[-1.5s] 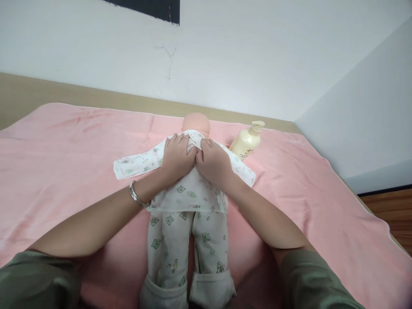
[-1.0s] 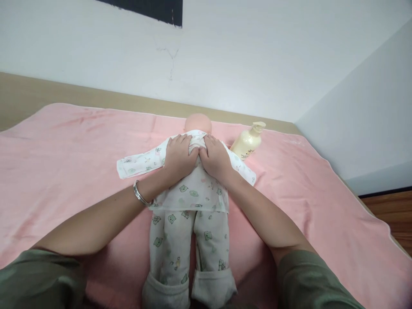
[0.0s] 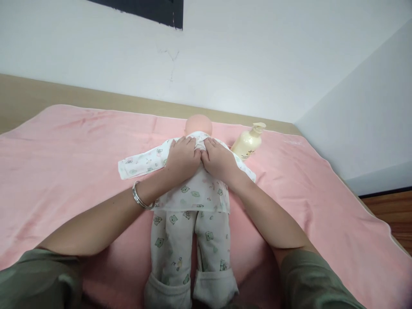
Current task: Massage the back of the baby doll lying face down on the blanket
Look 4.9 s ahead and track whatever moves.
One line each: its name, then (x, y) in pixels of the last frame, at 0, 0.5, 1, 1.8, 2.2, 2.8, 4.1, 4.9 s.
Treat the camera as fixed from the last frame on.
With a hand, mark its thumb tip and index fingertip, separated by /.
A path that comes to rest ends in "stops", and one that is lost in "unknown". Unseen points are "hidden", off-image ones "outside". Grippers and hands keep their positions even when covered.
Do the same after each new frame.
left hand: (196, 148)/(197, 150) (194, 144)/(193, 148) (195, 150)/(197, 153) (196, 150)/(198, 142) (196, 152)/(198, 149) (195, 148)/(194, 138) stops
right hand: (203, 148)/(202, 144) (201, 154)/(200, 153) (202, 149)/(201, 147) (203, 152)/(201, 148) (203, 144)/(203, 143) (202, 147)/(203, 137) (202, 150)/(201, 129) (198, 152)/(195, 138)

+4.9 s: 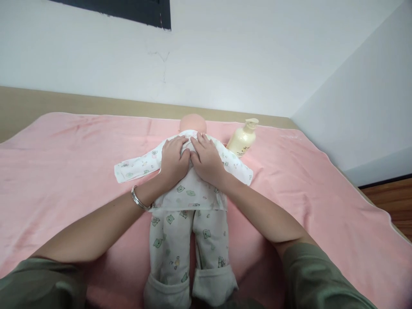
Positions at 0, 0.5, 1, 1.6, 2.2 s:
left hand: (185, 149)/(190, 140) (205, 169)/(206, 150) (225, 114)/(243, 120) (219, 111)/(238, 117) (177, 97)/(185, 88)
right hand: (193, 151)/(189, 138) (218, 132)/(202, 115) (240, 110)/(245, 89) (238, 119)/(233, 129) (237, 120)/(232, 127)

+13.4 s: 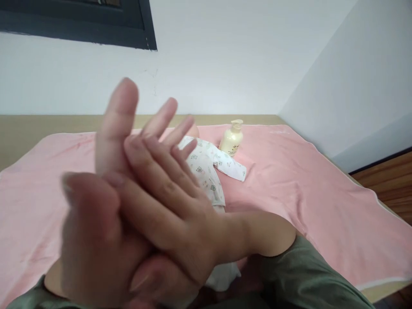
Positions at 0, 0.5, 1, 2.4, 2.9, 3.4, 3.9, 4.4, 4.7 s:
baby doll in patterned pajamas: (205, 182) (188, 195) (191, 195) (189, 198) (188, 197) (190, 197) (188, 197) (187, 197) (191, 197)

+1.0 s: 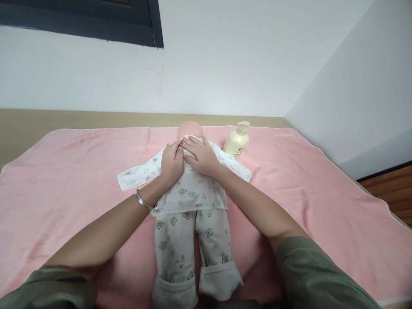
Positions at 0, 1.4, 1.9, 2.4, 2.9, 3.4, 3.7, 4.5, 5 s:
left hand: (181, 147)/(186, 140) (177, 151)/(181, 143) (177, 150)/(181, 143) (185, 155)/(187, 143) (182, 148)/(186, 143) (181, 148)/(182, 141) (191, 159)/(193, 147) (191, 157)/(192, 144) (181, 148)/(184, 142)
right hand: (185, 153)/(180, 143) (183, 166)/(184, 148) (184, 164)/(184, 148) (193, 150)/(192, 138) (187, 164)/(183, 148) (186, 165)/(186, 148) (193, 149)/(197, 136) (195, 149)/(194, 140) (188, 156)/(186, 142)

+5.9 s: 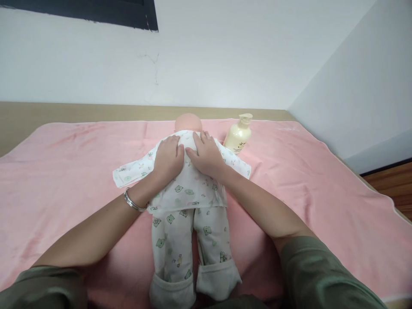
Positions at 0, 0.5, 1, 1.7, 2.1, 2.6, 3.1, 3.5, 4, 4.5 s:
left hand: (181, 145)/(183, 137) (179, 143)/(183, 143) (183, 152)/(187, 153) (185, 151)/(185, 156) (181, 143)/(183, 150) (182, 144)/(182, 150) (186, 150)/(189, 145) (180, 147)/(186, 147) (179, 143)/(185, 137) (179, 144)/(186, 139)
right hand: (188, 146)/(193, 133) (190, 158)/(190, 143) (192, 144)/(196, 136) (189, 145)/(192, 131) (189, 153)/(190, 144) (191, 148)/(193, 145) (191, 146)/(195, 135) (190, 146)/(192, 137) (187, 159)/(184, 144) (190, 145)/(188, 135)

